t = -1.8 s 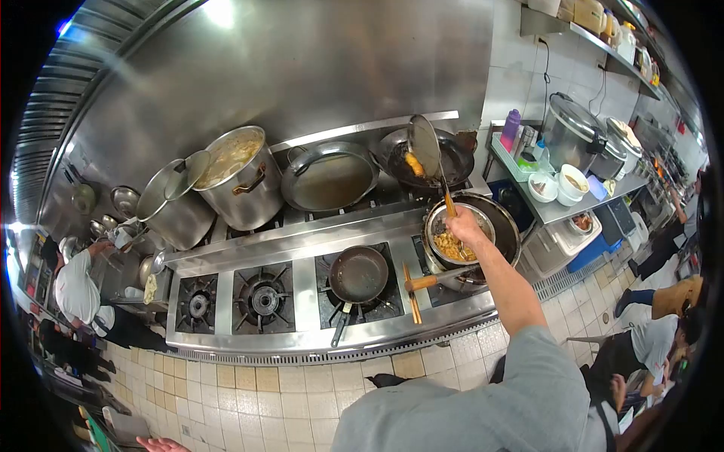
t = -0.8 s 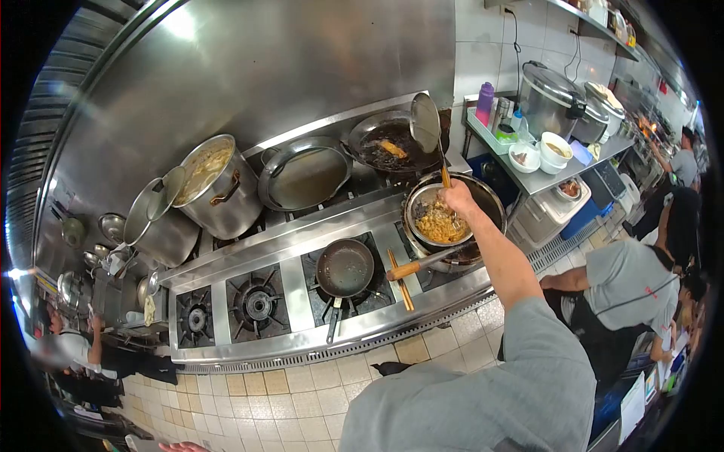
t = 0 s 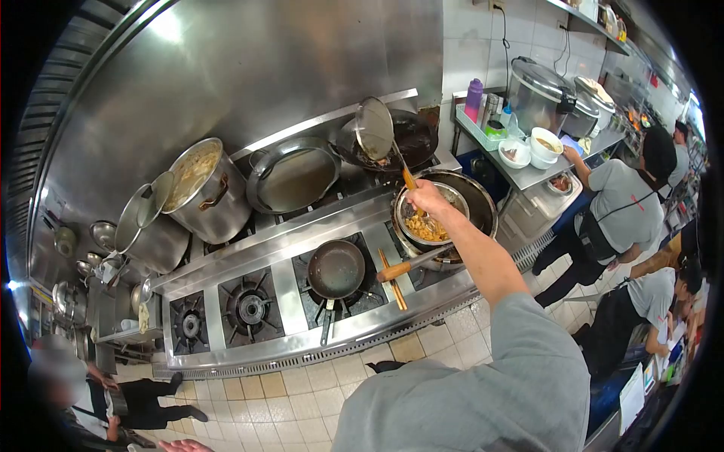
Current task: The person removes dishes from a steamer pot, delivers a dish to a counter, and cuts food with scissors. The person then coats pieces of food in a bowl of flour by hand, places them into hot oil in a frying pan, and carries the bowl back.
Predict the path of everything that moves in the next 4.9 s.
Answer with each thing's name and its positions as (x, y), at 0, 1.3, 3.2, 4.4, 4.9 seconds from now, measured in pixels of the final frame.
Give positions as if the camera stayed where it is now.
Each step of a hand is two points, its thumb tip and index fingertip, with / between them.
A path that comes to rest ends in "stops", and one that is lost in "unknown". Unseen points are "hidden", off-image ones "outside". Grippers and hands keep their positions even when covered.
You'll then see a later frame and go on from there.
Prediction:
mesh skimmer with wooden handle: (376, 130) (410, 130) hidden hidden hidden
right hand: (408, 192)/(409, 192) (420, 193)/(420, 186) (342, 283)/(359, 282) (165, 442)/(169, 441) (148, 451)/(151, 447)

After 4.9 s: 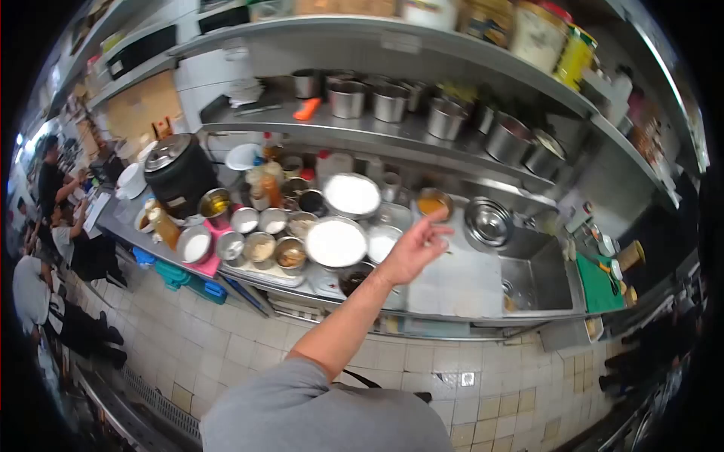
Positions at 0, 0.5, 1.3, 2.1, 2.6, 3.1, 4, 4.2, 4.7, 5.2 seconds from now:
small clear plastic food bag: hidden (624, 288) (624, 288) (628, 277) (615, 302) (612, 291) (611, 289) (611, 293) (605, 288) hidden
left hand: (432, 236)/(429, 200) (502, 330)/(497, 311) (596, 282)/(593, 269) (628, 288)/(626, 277) (611, 292)/(611, 292) (612, 290)/(608, 292) (611, 289)/(608, 290) (609, 296)/(608, 296) (602, 292)/(601, 292) (612, 293)/(611, 291)
right hand: (481, 445)/(473, 450) (552, 345)/(549, 352) (622, 307)/(620, 311) (626, 277)/(626, 277) (614, 285)/(614, 280) (618, 285)/(618, 281) (617, 291)/(615, 293) (620, 300)/(616, 292) (621, 306)/(620, 290) (616, 303)/(617, 285)

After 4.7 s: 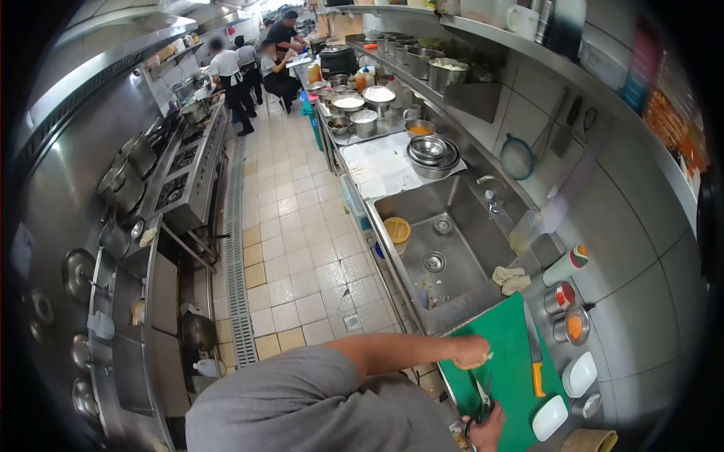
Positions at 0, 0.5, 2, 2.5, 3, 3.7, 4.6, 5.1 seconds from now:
small clear plastic food bag: (484, 357) hidden hidden hidden (486, 353) (451, 335) (286, 172) (297, 114)
black-handled scissors: (484, 405) (477, 386) (484, 376) (515, 385) stops
left hand: (475, 357)/(475, 356) (475, 365)/(478, 363) (491, 355)/(488, 356) (505, 365)/(501, 366) (480, 367)/(498, 336) (453, 331)/(463, 322) (290, 179)/(298, 177) (296, 120)/(301, 120)
right hand: (465, 418)/(496, 399) (465, 397)/(497, 378) (478, 382)/(495, 371) (507, 388)/(522, 382) (453, 431)/(448, 428) (467, 334)/(467, 324) (293, 173)/(293, 169) (307, 115)/(303, 111)

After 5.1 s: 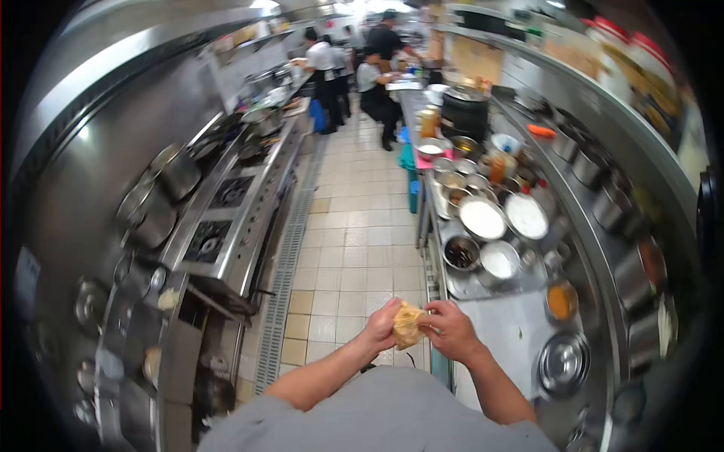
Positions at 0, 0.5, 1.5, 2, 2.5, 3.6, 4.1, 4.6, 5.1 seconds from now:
small clear plastic food bag: (407, 324) (469, 215) (525, 200) (523, 195) (526, 193) (526, 336) hidden hidden hidden
metal bowl of flour: (526, 216) (526, 216) (526, 216) (526, 216) (526, 216) (523, 216) (521, 212) (506, 202) (380, 194)
marinated food pieces: hidden hidden hidden (518, 206) hidden (520, 209) (518, 214) (498, 207) (380, 200)
left hand: (398, 296)/(408, 302) (470, 196)/(475, 201) (523, 181)/(521, 185) (526, 177)/(525, 180) (529, 176)/(530, 178) (508, 198)/(505, 198) (508, 205)/(508, 207) (484, 217)/(486, 221) (356, 206)/(363, 199)
right hand: (425, 327)/(421, 318) (473, 222)/(480, 201) (527, 211)/(531, 218) (527, 214)/(533, 213) (522, 199)/(533, 192) (521, 340)/(530, 340) (317, 423)/(313, 423) outside (494, 409)/(504, 409)

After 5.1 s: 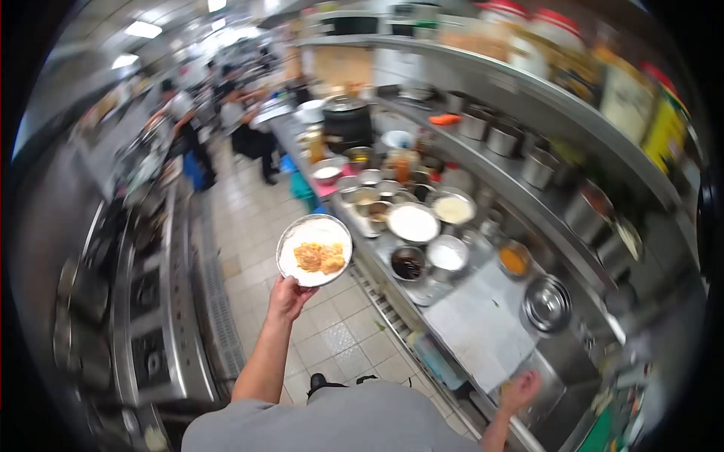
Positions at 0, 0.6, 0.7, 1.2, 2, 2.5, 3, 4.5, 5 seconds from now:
metal bowl of flour: (315, 250) (172, 316) (167, 317) (185, 248) (188, 197) (174, 187) (175, 179) (165, 181) (166, 181)
marinated food pieces: (319, 258) (169, 322) (164, 325) (184, 254) (188, 203) (179, 188) (176, 183) (167, 193) (170, 191)
left hand: (298, 276)/(301, 264) (178, 342)/(170, 335) (175, 341)/(168, 336) (189, 269)/(184, 272) (188, 213)/(186, 217) (175, 201)/(172, 205) (175, 190)/(172, 196) (165, 192)/(161, 200) (166, 193)/(162, 199)
right hand: (524, 376)/(532, 370) (171, 320)/(164, 312) (169, 327)/(162, 316) (184, 251)/(180, 247) (190, 199)/(187, 196) (177, 182)/(179, 182) (169, 188)/(168, 187) stops

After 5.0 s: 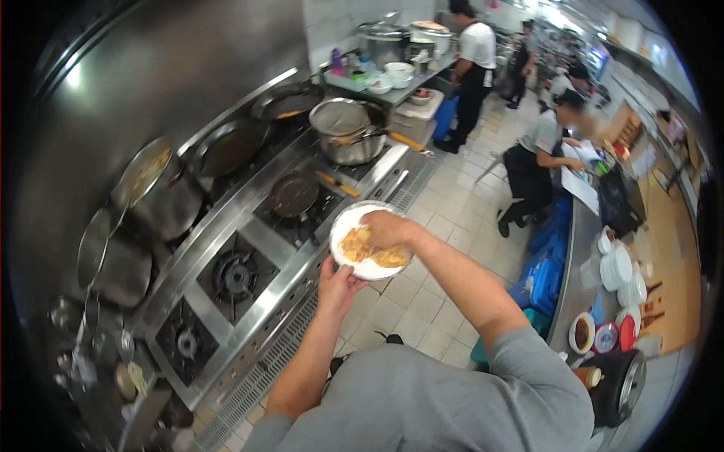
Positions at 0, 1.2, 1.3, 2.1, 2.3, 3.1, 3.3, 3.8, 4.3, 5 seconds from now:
metal bowl of flour: (372, 241) (383, 235) (379, 235) (372, 244) (366, 255) (370, 250) (370, 244) (373, 240) (371, 232) (371, 247)
left hand: (353, 264)/(342, 250) (363, 253)/(353, 245) (359, 256)/(349, 245) (353, 272)/(345, 254) (348, 282)/(339, 266) (349, 274)/(341, 260) (351, 269)/(342, 254) (355, 263)/(347, 252) (355, 258)/(343, 243) (352, 272)/(342, 256)
right hand: (369, 241)/(365, 223) (371, 245)/(366, 232) (372, 244)/(369, 235) (357, 266)/(357, 258) (357, 279)/(356, 273) (354, 269)/(351, 262) (356, 262)/(353, 257) (366, 245)/(363, 243) (369, 222)/(367, 216) (365, 230)/(360, 223)

